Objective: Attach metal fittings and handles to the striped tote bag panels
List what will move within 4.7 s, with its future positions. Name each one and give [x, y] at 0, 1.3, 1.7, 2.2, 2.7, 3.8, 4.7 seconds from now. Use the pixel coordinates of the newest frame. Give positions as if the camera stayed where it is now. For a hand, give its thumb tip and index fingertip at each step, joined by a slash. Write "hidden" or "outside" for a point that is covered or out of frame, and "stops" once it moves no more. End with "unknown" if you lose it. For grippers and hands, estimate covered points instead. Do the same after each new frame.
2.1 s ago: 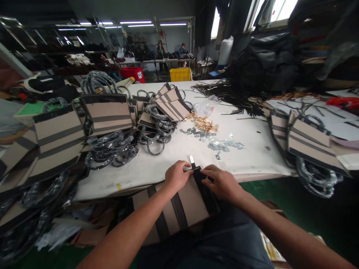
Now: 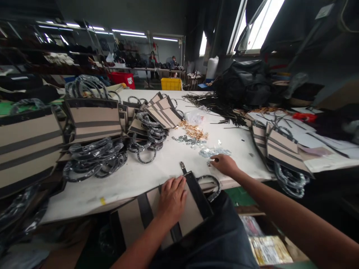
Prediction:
striped tote bag panel with handles: [163, 215] [163, 218] [164, 218] [163, 217] [163, 216] [167, 212] [169, 219]
metal hand tool: hidden [202, 167] hidden hidden hidden [191, 164] [185, 169]
small silver backing plate: [212, 160] [193, 175] [187, 177] [187, 178] [187, 177] [187, 175] hidden
left hand: [185, 192]/[187, 179] [197, 198]/[188, 179] [198, 201]/[187, 179] [189, 187]/[186, 178] [187, 182]/[188, 179] [187, 180]/[189, 178] [187, 178]/[180, 181]
right hand: [212, 162]/[210, 160] [195, 175]/[195, 174] [189, 176]/[189, 176] [190, 177]/[190, 177] [192, 178]/[191, 179] [188, 154]/[192, 164] [172, 167]/[182, 178]

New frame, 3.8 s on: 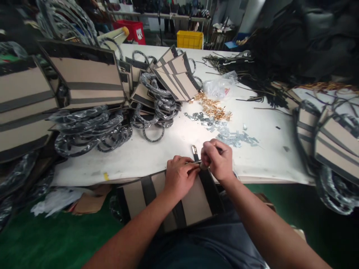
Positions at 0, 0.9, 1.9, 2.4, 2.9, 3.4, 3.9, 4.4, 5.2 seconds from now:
striped tote bag panel with handles: [170, 200] [172, 206] [173, 206] [173, 210] [174, 209] [176, 200] [174, 197] [170, 200] [168, 202]
metal hand tool: [209, 157] [199, 164] [214, 161] [217, 160] [221, 179] [216, 173] [217, 172] [233, 153] [211, 176]
small silver backing plate: [197, 163] hidden [199, 166] [200, 167] [202, 169] [200, 165] [200, 164] [200, 165] [198, 167]
square silver backing plate: hidden hidden hidden hidden [228, 154] [228, 154] [228, 154] [227, 152] [204, 184]
left hand: [197, 168]/[199, 167] [198, 167]/[188, 168] [196, 165]/[188, 170] [211, 217]/[206, 187] [205, 226]/[210, 194] [204, 222]/[211, 190] [208, 221]/[210, 188] [207, 223]/[210, 190] [208, 223]/[209, 192]
right hand: [206, 143]/[210, 156] [182, 160]/[194, 174] [204, 150]/[211, 165] [203, 154]/[208, 168] [214, 181]/[212, 177] [212, 180]/[209, 171] [213, 180]/[210, 172] [228, 155]/[225, 150] [208, 182]/[202, 182]

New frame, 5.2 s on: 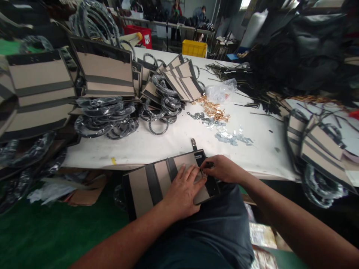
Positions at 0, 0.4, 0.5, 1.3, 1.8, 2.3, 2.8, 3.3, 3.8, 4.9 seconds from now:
striped tote bag panel with handles: [170, 185] [171, 185] [171, 185] [171, 185] [170, 185] [172, 183] [170, 186] [169, 187] [170, 184] [206, 243]
metal hand tool: [209, 164] [207, 165] [208, 165] [206, 165] [237, 148] [215, 161] [211, 159] [209, 161] [221, 164] [318, 187]
left hand: [204, 205]/[207, 178] [203, 205]/[207, 179] [203, 205]/[207, 178] [204, 205]/[207, 176] [206, 204]/[208, 176] [202, 203]/[208, 175] [200, 204]/[207, 176] [200, 205]/[206, 177] [200, 204]/[206, 177] [131, 222]/[137, 168]
right hand: [207, 170]/[201, 170] [206, 170]/[201, 170] [206, 170]/[202, 170] [207, 170]/[202, 169] [220, 145]/[223, 155] [229, 141]/[227, 153] [196, 152]/[203, 167] [202, 152]/[207, 168] [209, 155]/[212, 169] [318, 178]/[265, 171]

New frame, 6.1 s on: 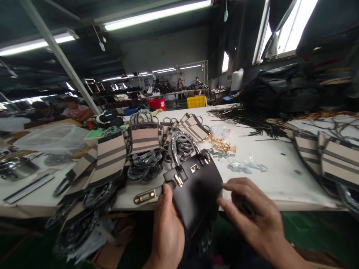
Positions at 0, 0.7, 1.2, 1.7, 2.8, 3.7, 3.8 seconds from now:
striped tote bag panel with handles: [195, 191] [270, 238] [252, 227] [248, 205] stops
metal hand tool: [245, 205] [280, 175] [228, 182] [230, 165] [217, 178] [218, 188] [222, 187]
small silver backing plate: hidden [211, 240] [218, 237] [217, 220] stops
square silver backing plate: hidden [233, 212] [219, 213] [215, 200] [214, 201] hidden hidden
left hand: [166, 184]/[173, 174] [185, 195]/[177, 166] [219, 220]/[222, 222] [216, 203]/[219, 206] [216, 203]/[219, 205] unknown
right hand: [218, 200]/[221, 188] [261, 194]/[241, 167] [227, 194]/[222, 190] [219, 166]/[221, 169] [208, 173]/[215, 185] [211, 183]/[217, 195] [213, 182]/[221, 196]

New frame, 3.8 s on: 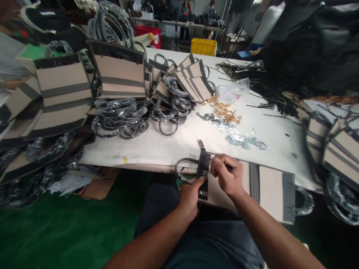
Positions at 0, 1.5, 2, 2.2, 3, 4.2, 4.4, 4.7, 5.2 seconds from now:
striped tote bag panel with handles: [247, 188] [246, 188] [244, 186] [243, 186] [240, 188] [237, 191] stops
metal hand tool: [224, 167] hidden hidden hidden [256, 145] [215, 154] [214, 154] [213, 153] hidden
left hand: [206, 176]/[207, 178] [203, 170]/[208, 156] [202, 169]/[207, 156] [201, 169]/[206, 156] [201, 160]/[204, 156] [203, 161]/[204, 156] [202, 161]/[204, 155] [202, 161]/[206, 155] [201, 159]/[204, 149]
right hand: [215, 159]/[219, 175] [213, 163]/[211, 161] [212, 164]/[209, 160] [210, 163]/[208, 160] [251, 146]/[249, 147] [209, 159]/[208, 160] [209, 159]/[207, 160] [209, 158]/[207, 158] [210, 161]/[209, 161]

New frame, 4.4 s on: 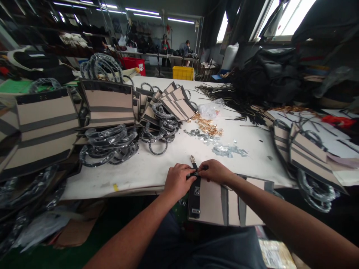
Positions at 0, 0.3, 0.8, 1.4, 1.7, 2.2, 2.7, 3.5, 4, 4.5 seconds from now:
striped tote bag panel with handles: [231, 202] [231, 201] [232, 200] [234, 199] [235, 197] [234, 197] [231, 194] [230, 196] stops
metal hand tool: [204, 168] [204, 167] hidden hidden hidden [225, 156] [212, 163] [207, 158] [208, 158] [197, 157]
right hand: [201, 174]/[199, 175] [201, 173]/[199, 173] [202, 175]/[201, 175] [202, 175]/[202, 175] [203, 174]/[202, 174] [214, 155]/[212, 157] [225, 143]/[222, 154] [203, 148]/[208, 163] [200, 149]/[206, 163] [186, 155]/[194, 165]

